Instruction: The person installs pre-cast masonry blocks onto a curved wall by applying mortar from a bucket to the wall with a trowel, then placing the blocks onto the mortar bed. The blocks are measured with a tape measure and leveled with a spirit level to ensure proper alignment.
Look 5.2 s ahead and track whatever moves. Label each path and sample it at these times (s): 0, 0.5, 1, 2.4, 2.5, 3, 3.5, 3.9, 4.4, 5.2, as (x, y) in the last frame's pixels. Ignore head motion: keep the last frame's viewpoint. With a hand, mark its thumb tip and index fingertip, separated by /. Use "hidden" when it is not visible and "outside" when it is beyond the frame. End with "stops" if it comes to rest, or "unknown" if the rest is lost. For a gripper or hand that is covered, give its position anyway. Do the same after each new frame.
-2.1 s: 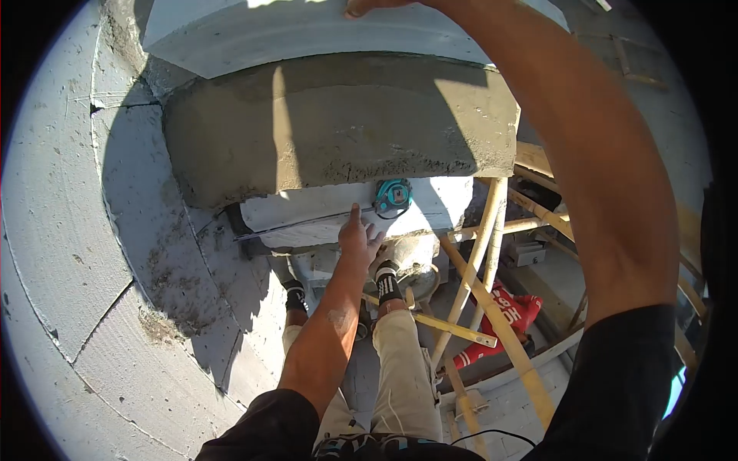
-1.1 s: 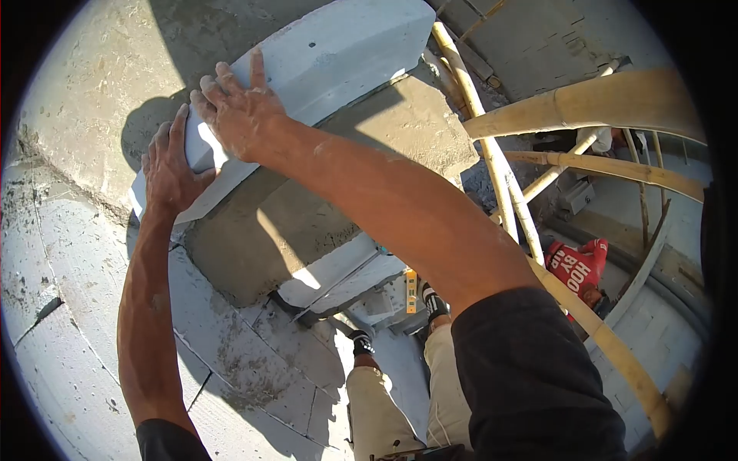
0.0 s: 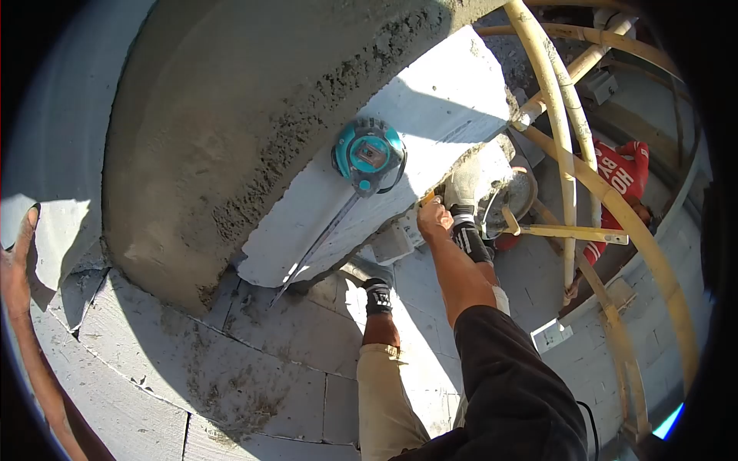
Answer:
short yellow spirit level: (428, 199) outside hidden hidden hidden hidden hidden hidden hidden hidden
right hand: (424, 206)/(434, 205) (454, 281)/(455, 269) unknown

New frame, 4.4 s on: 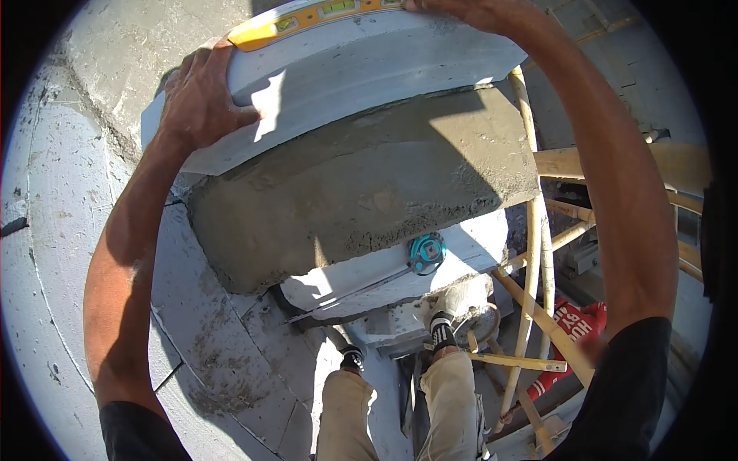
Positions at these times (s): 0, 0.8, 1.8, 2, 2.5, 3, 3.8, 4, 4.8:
short yellow spirit level: (330, 10) (330, 9) (326, 12) (324, 11) (325, 11) outside (518, 294) (481, 303) (471, 255)
left hand: (249, 106)/(228, 44) (246, 104)/(232, 46) (249, 105)/(231, 43) (248, 104)/(230, 44) (246, 106)/(229, 45) (254, 108)/(242, 29) (261, 106)/(255, 17) (268, 107)/(260, 19) (256, 113)/(246, 28)
right hand: outside outside outside outside outside outside (476, 321)/(485, 303) (448, 329)/(452, 317) (445, 269)/(463, 262)

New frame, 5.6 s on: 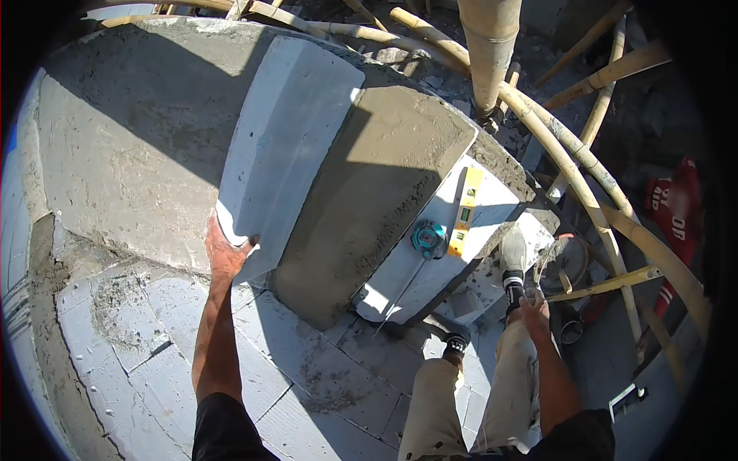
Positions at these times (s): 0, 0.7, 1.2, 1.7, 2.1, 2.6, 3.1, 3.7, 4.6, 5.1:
teal tape measure: (429, 239) (429, 239) (429, 239) (429, 239) (421, 248) (441, 342) (198, 316) (133, 178) (127, 150) (187, 298)
left hand: (255, 239)/(214, 211) (255, 239)/(213, 212) (254, 239)/(208, 224) (423, 349)/(411, 337) (423, 323)/(429, 322) (415, 336)/(421, 323) (210, 254)/(209, 268) (195, 123)/(168, 148) (198, 101)/(170, 120) (172, 243)/(185, 252)
right hand: (523, 300)/(529, 293) (518, 306)/(522, 299) (517, 305)/(522, 298) (420, 258)/(432, 222) (421, 267)/(428, 228) (430, 337)/(452, 332) (437, 371)/(443, 361) (438, 363)/(441, 353) (433, 364)/(436, 355) (433, 358)/(438, 348)

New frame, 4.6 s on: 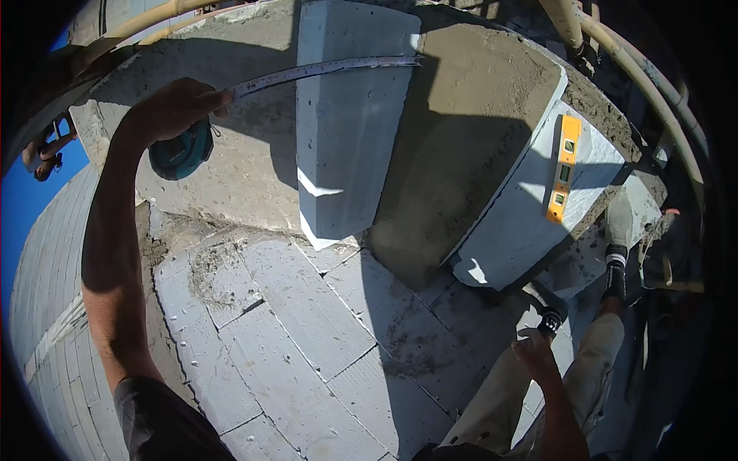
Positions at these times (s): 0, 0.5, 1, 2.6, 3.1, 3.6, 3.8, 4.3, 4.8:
teal tape measure: (181, 150) (247, 271) (499, 364) (505, 237) stops
left hand: (229, 93)/(214, 114) (224, 226)/(244, 230) (464, 343)/(484, 342) unknown
right hand: (514, 346)/(520, 336) (513, 341)/(523, 329) (488, 361)/(495, 330) unknown

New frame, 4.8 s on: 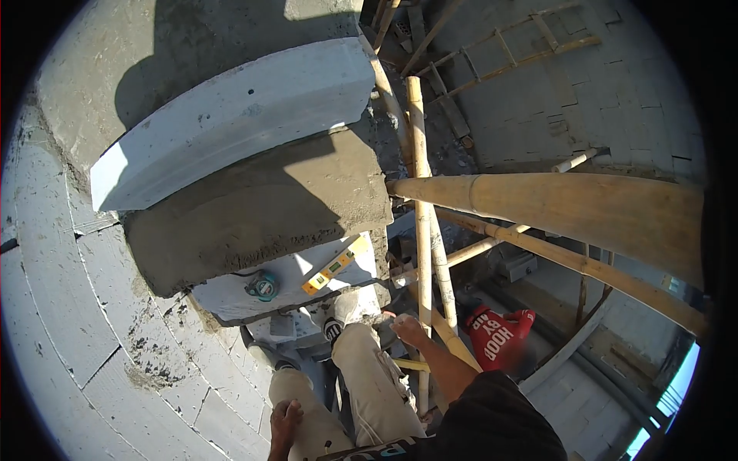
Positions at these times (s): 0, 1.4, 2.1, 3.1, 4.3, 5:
left hand: (295, 402)/(296, 404) (87, 214)/(106, 213) (94, 214)/(120, 202) (135, 206)/(123, 204) (96, 235)/(109, 228) (204, 434)/(192, 427)
right hand: (389, 328)/(394, 325) (419, 83)/(404, 89) (413, 70)/(399, 82) (425, 64)/(415, 80) (400, 182)/(400, 194) (326, 379)/(329, 365)

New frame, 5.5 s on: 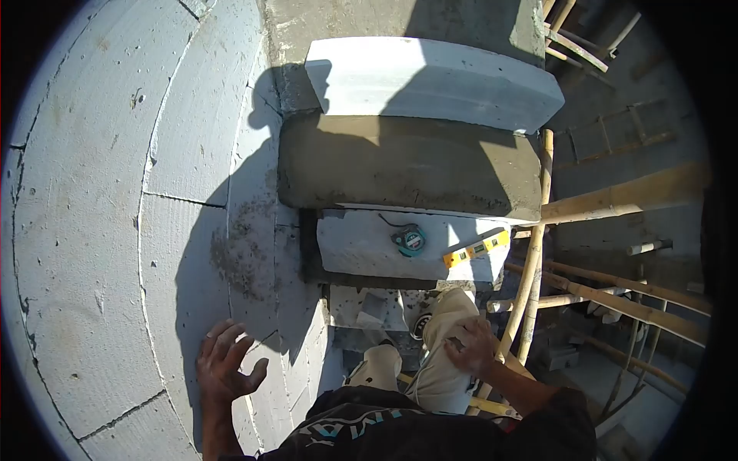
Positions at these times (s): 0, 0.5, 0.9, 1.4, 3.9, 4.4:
left hand: (260, 359)/(248, 342) (239, 361)/(224, 349) (237, 363)/(224, 346) (330, 378)/(327, 367) unknown
right hand: (448, 344)/(451, 335) (442, 344)/(451, 331) (444, 384)/(459, 364) (432, 379)/(447, 360) (411, 398)/(422, 380) (419, 401)/(432, 386)

